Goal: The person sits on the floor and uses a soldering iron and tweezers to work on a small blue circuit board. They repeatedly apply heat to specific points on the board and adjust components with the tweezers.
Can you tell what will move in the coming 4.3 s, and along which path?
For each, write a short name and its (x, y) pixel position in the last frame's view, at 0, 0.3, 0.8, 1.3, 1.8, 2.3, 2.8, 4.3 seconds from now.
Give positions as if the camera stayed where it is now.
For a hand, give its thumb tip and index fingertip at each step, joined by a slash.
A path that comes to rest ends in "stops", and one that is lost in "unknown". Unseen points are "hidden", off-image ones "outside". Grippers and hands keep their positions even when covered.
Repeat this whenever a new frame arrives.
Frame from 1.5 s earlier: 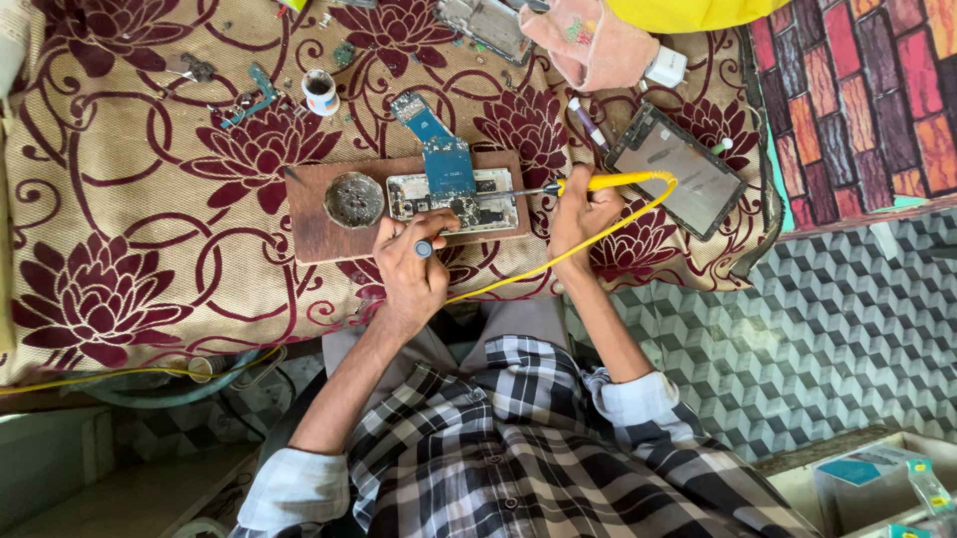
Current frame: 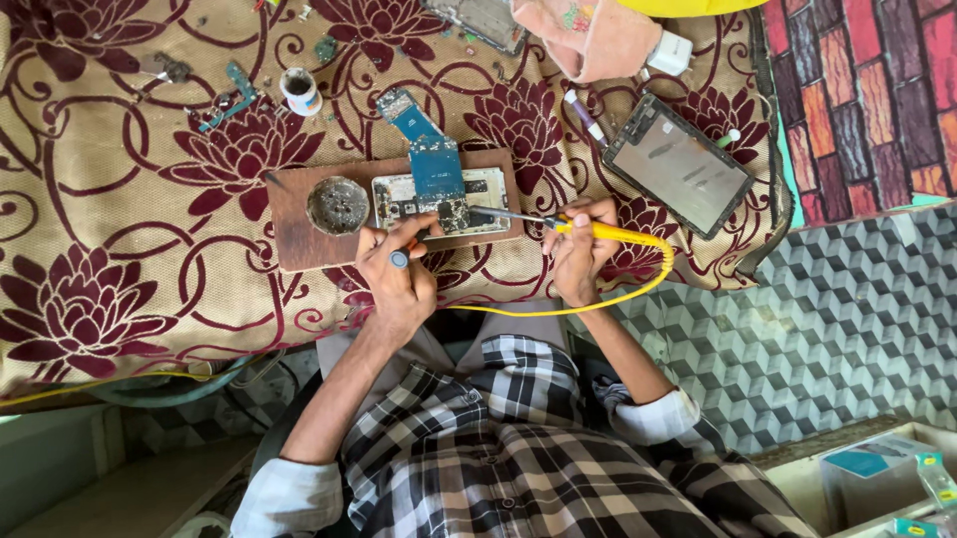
yellow soldering iron: (576, 227) (574, 227) (572, 228) (574, 213) (584, 182) (574, 215) (578, 213) (573, 206)
right hand: (582, 216)/(577, 217) (581, 216)/(576, 218) (578, 216)/(574, 222) (591, 195)/(583, 211) (609, 177)/(581, 179) (585, 205)/(580, 207) (587, 201)/(588, 208) (582, 192)/(584, 207)

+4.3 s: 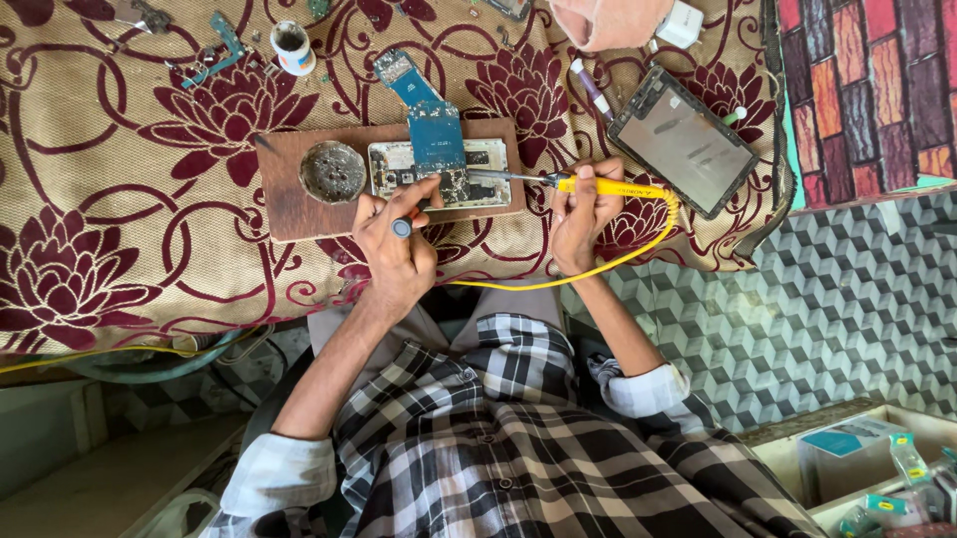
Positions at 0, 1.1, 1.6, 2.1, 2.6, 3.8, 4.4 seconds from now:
yellow soldering iron: (576, 184) (577, 181) (575, 184) (571, 179) (560, 166) (528, 81) (565, 113)
right hand: (586, 170)/(587, 185) (588, 168)/(588, 184) (584, 171)/(589, 183) (584, 165)/(577, 174) (548, 144)/(558, 160) (509, 76)/(540, 102) (552, 100)/(564, 134)

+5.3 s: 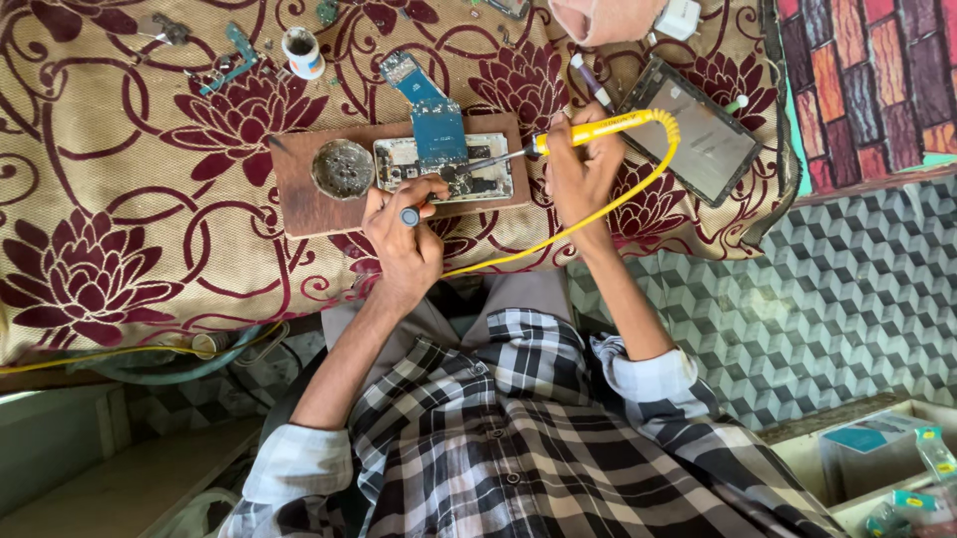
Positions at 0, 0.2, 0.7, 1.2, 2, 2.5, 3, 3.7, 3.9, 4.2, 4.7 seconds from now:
yellow soldering iron: (565, 138) (562, 143) (577, 159) (581, 169) (580, 175) stops
right hand: (556, 120)/(568, 147) (548, 128)/(563, 147) (588, 139)/(581, 142) (595, 152)/(590, 164) (594, 159)/(589, 174) (584, 162)/(583, 178) stops

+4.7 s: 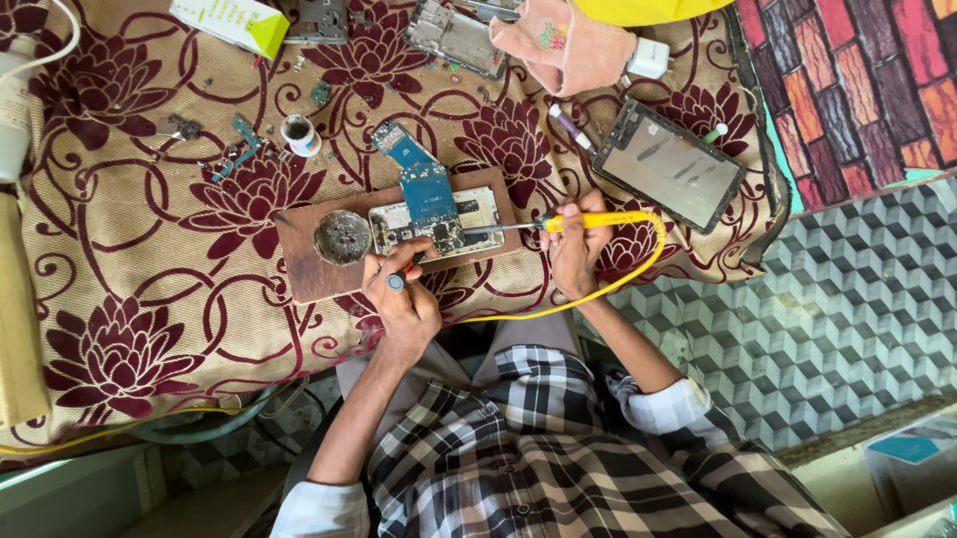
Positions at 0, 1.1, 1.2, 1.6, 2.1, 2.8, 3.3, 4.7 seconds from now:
yellow soldering iron: (564, 223) (552, 223) (548, 224) (537, 219) (511, 151) (522, 180) (519, 147) (545, 186)
right hand: (570, 209)/(571, 221) (559, 209)/(558, 218) (552, 210)/(557, 222) (528, 200)/(543, 219) (489, 148)/(512, 164) (496, 182)/(521, 195) (506, 140)/(519, 167) (546, 173)/(545, 185)

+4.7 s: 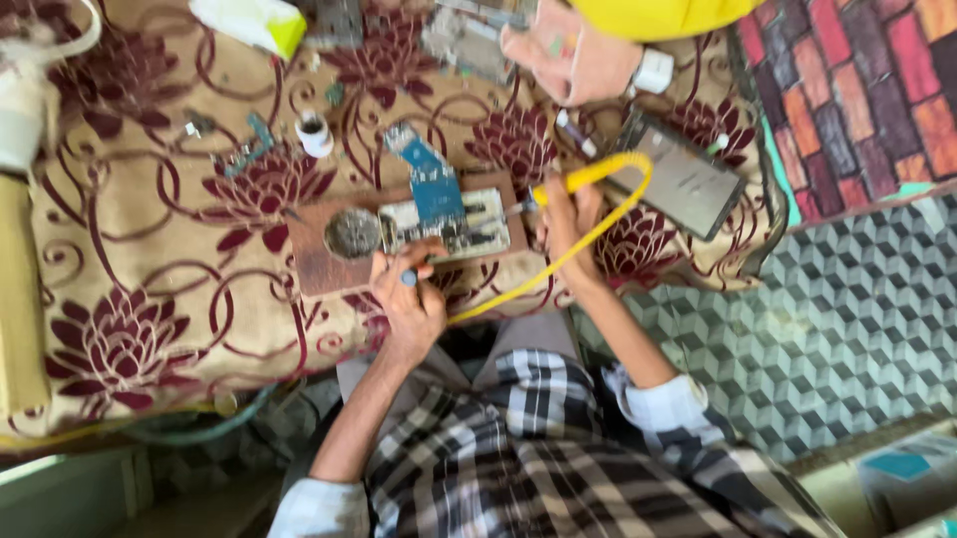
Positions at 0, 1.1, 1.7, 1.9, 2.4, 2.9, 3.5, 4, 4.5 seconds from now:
yellow soldering iron: (552, 190) (568, 237) (567, 237) (565, 237) (566, 235) (566, 238) (553, 233) (526, 200) (514, 167)
right hand: (553, 177)/(551, 190) (580, 221)/(572, 235) (579, 221)/(569, 236) (577, 221)/(569, 237) (574, 220)/(572, 235) (577, 222)/(574, 235) (560, 219)/(556, 235) (522, 178)/(533, 207) (501, 155)/(524, 180)

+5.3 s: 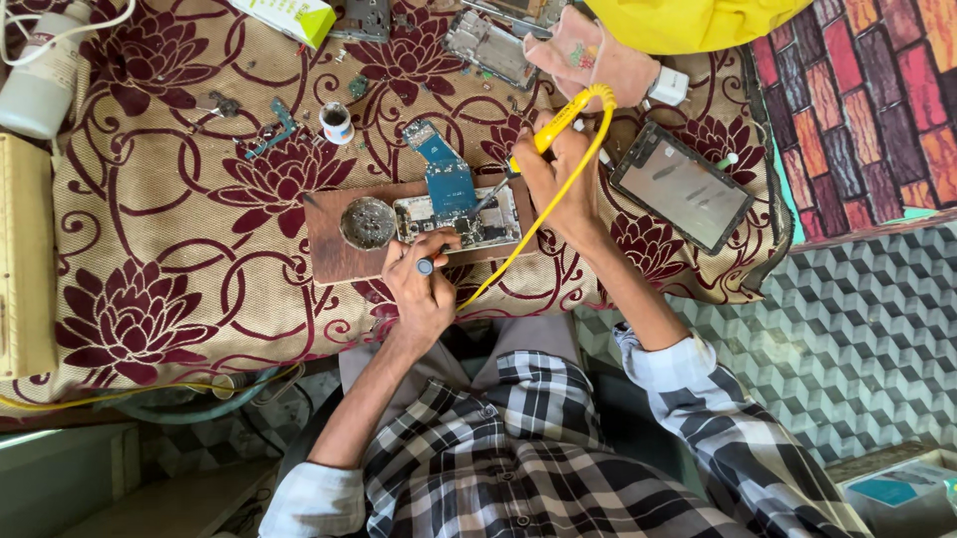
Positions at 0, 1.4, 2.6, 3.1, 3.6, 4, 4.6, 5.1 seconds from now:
yellow soldering iron: (538, 142) (582, 205) (582, 230) (581, 215) (607, 229) (588, 219) (582, 235) (584, 235)
right hand: (520, 137)/(543, 159) (604, 185)/(584, 211) (589, 214)/(583, 225) (584, 214)/(577, 204) (610, 214)/(616, 225) (597, 203)/(582, 216) (584, 224)/(588, 236) (585, 224)/(592, 233)

